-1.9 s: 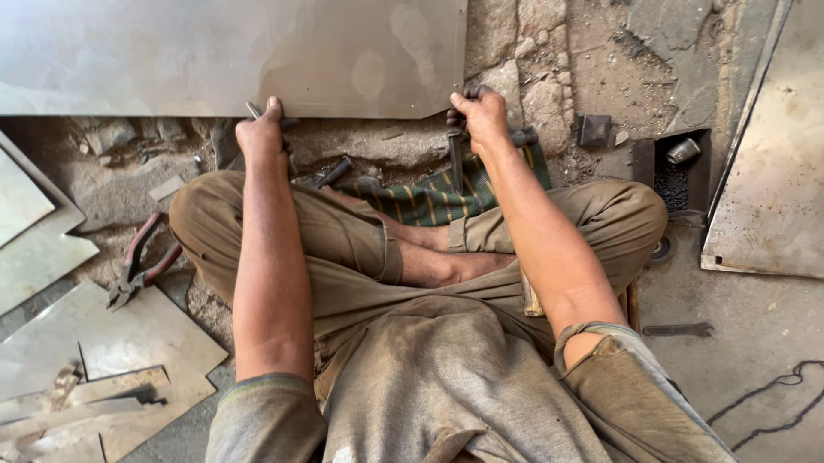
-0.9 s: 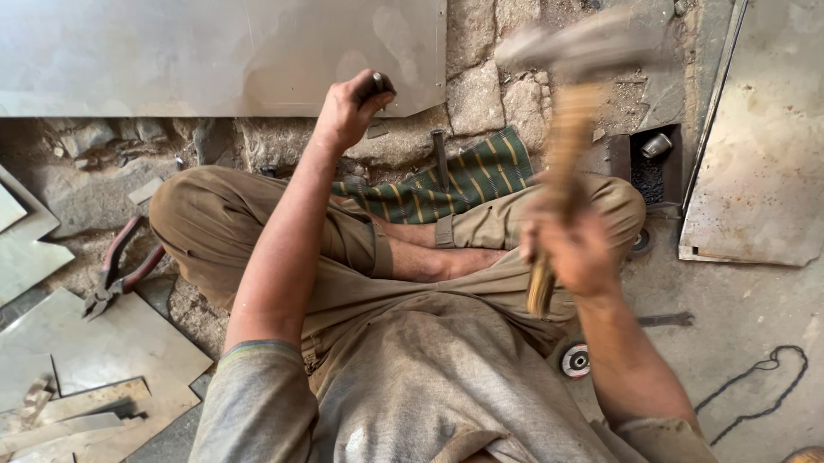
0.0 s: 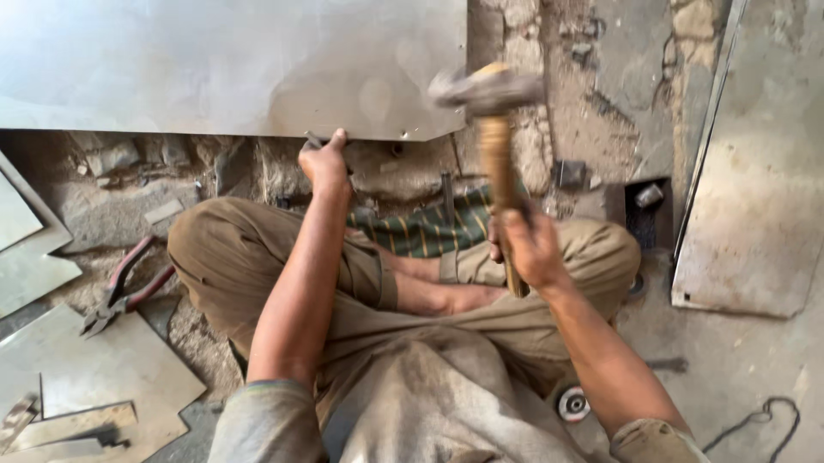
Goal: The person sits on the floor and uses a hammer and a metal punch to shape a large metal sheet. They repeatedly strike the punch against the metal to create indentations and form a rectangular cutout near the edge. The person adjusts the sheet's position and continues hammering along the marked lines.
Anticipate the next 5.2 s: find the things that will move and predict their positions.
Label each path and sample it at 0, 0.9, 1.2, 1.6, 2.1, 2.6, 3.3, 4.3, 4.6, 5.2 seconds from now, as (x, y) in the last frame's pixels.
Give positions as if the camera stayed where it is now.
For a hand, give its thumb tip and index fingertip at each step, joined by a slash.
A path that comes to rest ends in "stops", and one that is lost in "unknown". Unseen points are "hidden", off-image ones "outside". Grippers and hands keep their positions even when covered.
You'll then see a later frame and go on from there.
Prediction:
large metal sheet: (234, 67) (230, 52) (254, 55) (317, 74) (319, 73) (302, 72) (302, 72) (284, 48) (297, 34) (355, 43)
wooden-handled ball-peen hammer: (500, 167) (466, 263) (466, 263) (466, 263) (466, 263) (485, 237) (513, 185) (466, 219) (464, 256) (464, 256)
thin metal punch: (317, 143) (232, 136) (243, 121) (335, 138) (329, 137) (390, 108) (349, 104) (327, 122) (242, 112) (245, 131)
left hand: (342, 125)/(334, 126) (221, 102)/(223, 104) (263, 104)/(261, 113) (356, 129)/(354, 136) (345, 128)/(345, 123) (397, 102)/(387, 95) (362, 107)/(363, 104) (340, 102)/(328, 115) (237, 86)/(248, 97) (239, 99)/(243, 106)
right hand: (515, 211)/(495, 208) (455, 198)/(467, 206) (484, 91)/(483, 96) (540, 142)/(539, 145) (520, 181)/(517, 195) (482, 263)/(483, 250) (507, 233)/(515, 221) (475, 236)/(473, 248) (484, 164)/(475, 177) (522, 104)/(519, 110)

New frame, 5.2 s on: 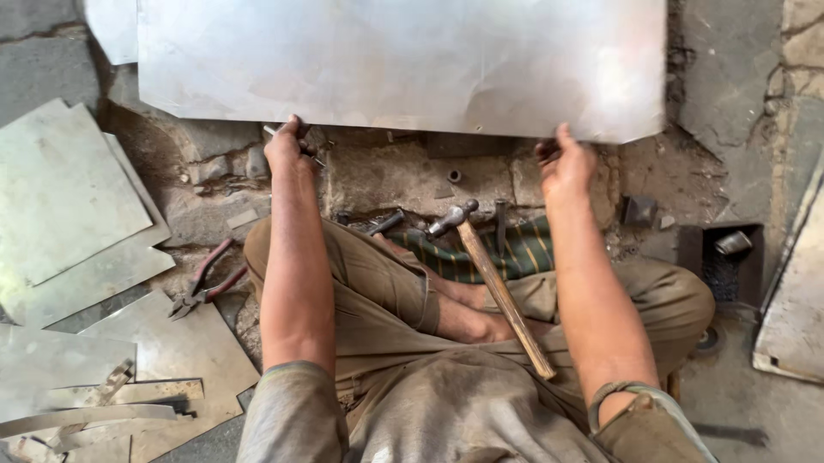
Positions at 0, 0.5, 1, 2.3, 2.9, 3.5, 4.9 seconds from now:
large metal sheet: (399, 66) (495, 98) (492, 115) (464, 113) (464, 113) (464, 113) (498, 83)
wooden-handled ball-peen hammer: (493, 283) (493, 283) (493, 283) (493, 283) (676, 239) (549, 221) (492, 166)
thin metal punch: (294, 144) (381, 168) (348, 178) (407, 155) (430, 149) (368, 162) (403, 134)
left hand: (291, 115)/(294, 121) (398, 155)/(393, 161) (365, 163)/(362, 172) (399, 146)/(393, 146) (440, 144)/(429, 141) (379, 152)/(379, 150) (431, 121)/(413, 132)
right hand: (565, 127)/(562, 133) (658, 164)/(658, 164) (652, 161)/(650, 168) (483, 273)/(486, 256) (650, 315)/(634, 282) (555, 248)/(544, 254) (497, 186)/(518, 179)

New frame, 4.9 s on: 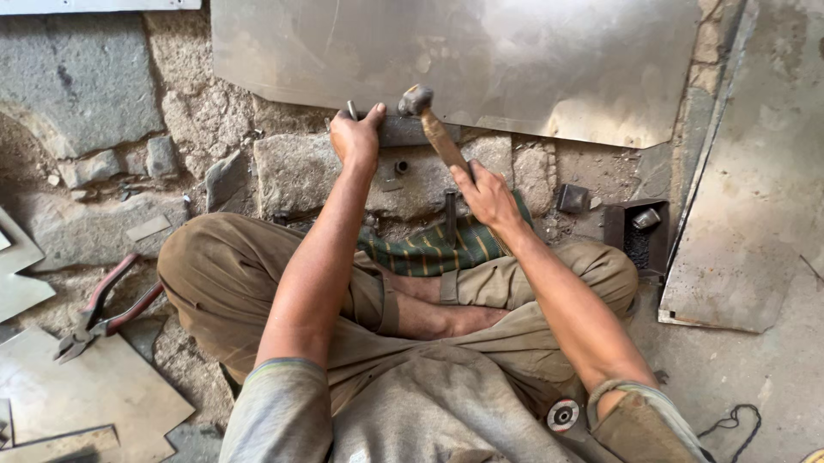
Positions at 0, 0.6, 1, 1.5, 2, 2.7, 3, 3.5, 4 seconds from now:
large metal sheet: (451, 62) (494, 30) (501, 79) (525, 75) (520, 96) (508, 107) (513, 105) (508, 96) (508, 96)
wooden-handled ball-peen hammer: (447, 148) (494, 255) (494, 255) (494, 255) (485, 250) (479, 244) (480, 243) (507, 242) (728, 237)
thin metal punch: (353, 114) (312, 151) (275, 185) (319, 146) (319, 124) (318, 134) (318, 135) (374, 124) (405, 134)
left hand: (382, 101)/(364, 113) (313, 91)/(308, 104) (298, 163)/(298, 171) (337, 141)/(339, 145) (344, 128)/(338, 136) (343, 136)/(336, 142) (341, 140)/(334, 145) (377, 113)/(368, 112) (417, 139)/(406, 133)
right hand: (453, 167)/(470, 161) (521, 231)/(525, 220) (572, 168)/(571, 172) (514, 205)/(515, 194) (481, 254)/(472, 247) (473, 247)/(464, 239) (475, 247)/(466, 240) (496, 266)/(494, 260) (629, 294)/(614, 256)

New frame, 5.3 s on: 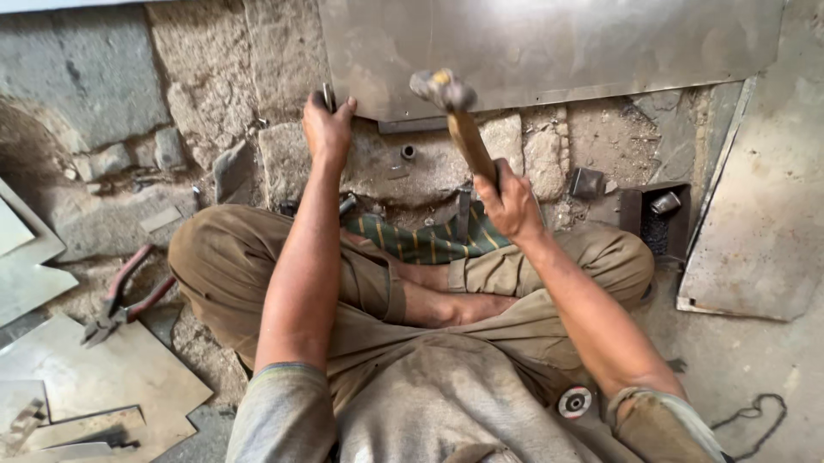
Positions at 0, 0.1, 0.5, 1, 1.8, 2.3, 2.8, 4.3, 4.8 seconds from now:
large metal sheet: (541, 51) (545, 44) (598, 25) (643, 116) (342, 42) (371, 39) (431, 57) (470, 85) (470, 85)
wooden-handled ball-peen hammer: (470, 141) (455, 146) (582, 281) (600, 324) (600, 324) (600, 324) (600, 324) (600, 324) (633, 309)
thin metal punch: (328, 99) (324, 92) (371, 112) (443, 142) (202, 263) (222, 240) hidden (412, 236) (412, 236)
square metal block: (587, 183) (587, 183) (587, 183) (587, 183) (587, 183) (587, 183) hidden (573, 215) (424, 146)
left hand: (350, 100)/(328, 97) (351, 97)/(333, 95) (432, 168)/(420, 176) (468, 122)/(456, 136) (226, 228)/(226, 241) (246, 210)/(246, 220) (387, 155)/(384, 155) (563, 208)/(565, 202) (423, 175)/(407, 123)
right hand: (483, 177)/(484, 173) (470, 177)/(487, 170) (549, 227)/(535, 229) (592, 258)/(590, 247) (462, 201)/(466, 206) (474, 203)/(477, 208) (567, 115)/(561, 108) (474, 285)/(462, 293) (500, 273)/(500, 271)

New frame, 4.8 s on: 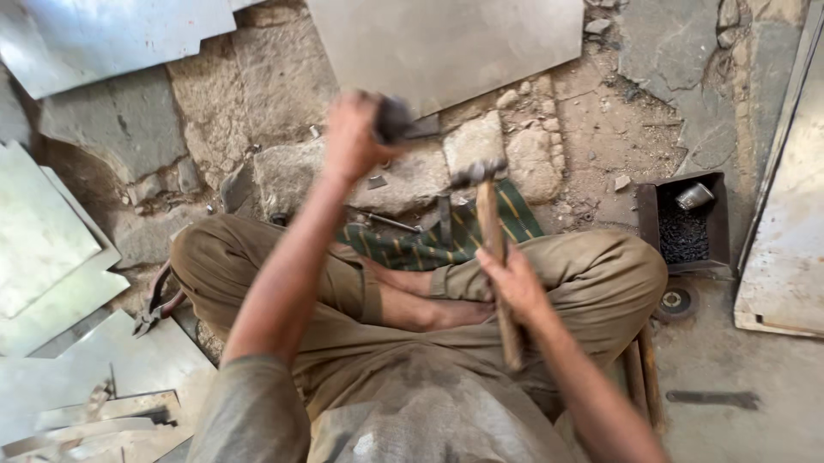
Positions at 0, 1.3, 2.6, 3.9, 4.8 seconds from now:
wooden-handled ball-peen hammer: (493, 251) (397, 65) (515, 194) (416, 99) (384, 139)
square metal block: (391, 118) (414, 73) (373, 171) stops
flat steel chisel: (444, 219) (444, 219) (461, 187) (375, 61) (383, 63)
left hand: (401, 150)/(380, 98) (423, 111)/(410, 65) (467, 207)/(436, 201) (399, 80)/(396, 65) (404, 78)/(402, 63)
right hand: (478, 248)/(484, 248) (488, 116)/(496, 133) (544, 193)/(521, 218) (501, 229)/(512, 220) (484, 230)/(495, 226)

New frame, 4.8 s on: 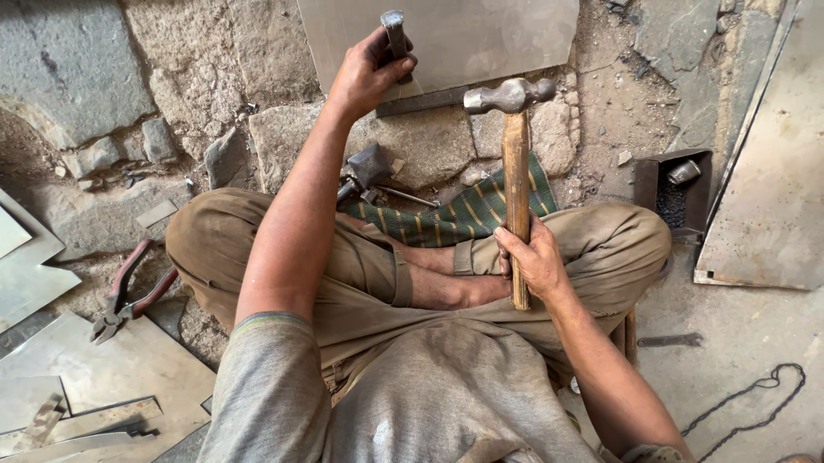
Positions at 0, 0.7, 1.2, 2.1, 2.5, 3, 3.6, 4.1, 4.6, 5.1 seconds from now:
large metal sheet: (444, 41) (444, 41) (444, 41) (433, 32) (443, 33) (468, 35) (455, 49) stops
wooden-handled ball-peen hammer: (516, 180) (533, 127) (724, 149) (527, 128) (463, 122) (447, 130) (526, 201) (518, 204) (527, 200) (528, 167)
flat steel chisel: (398, 45) (404, 57) (404, 49) (451, 184) stops
thick pointed steel punch: (346, 190) (346, 190) (346, 190) (346, 190) (346, 190) (346, 190) (354, 179) (317, 72) (393, 30) (391, 27)
left hand: (413, 63)/(409, 43) (415, 66)/(410, 41) (416, 69)/(412, 47) (351, 67)/(289, 28) (352, 65)/(308, 48) (376, 69)/(350, 56) (336, 181)/(315, 172) (316, 77)/(302, 55) (382, 31)/(360, 24) (385, 35)/(354, 20)
right hand: (499, 231)/(505, 225) (539, 180)/(531, 190) (647, 239)/(617, 222) (532, 189)/(527, 190) (485, 164)/(502, 160) (474, 164)/(489, 164) (532, 201)/(513, 219) (521, 193)/(499, 195) (515, 209)/(511, 204) (509, 189)/(510, 179)

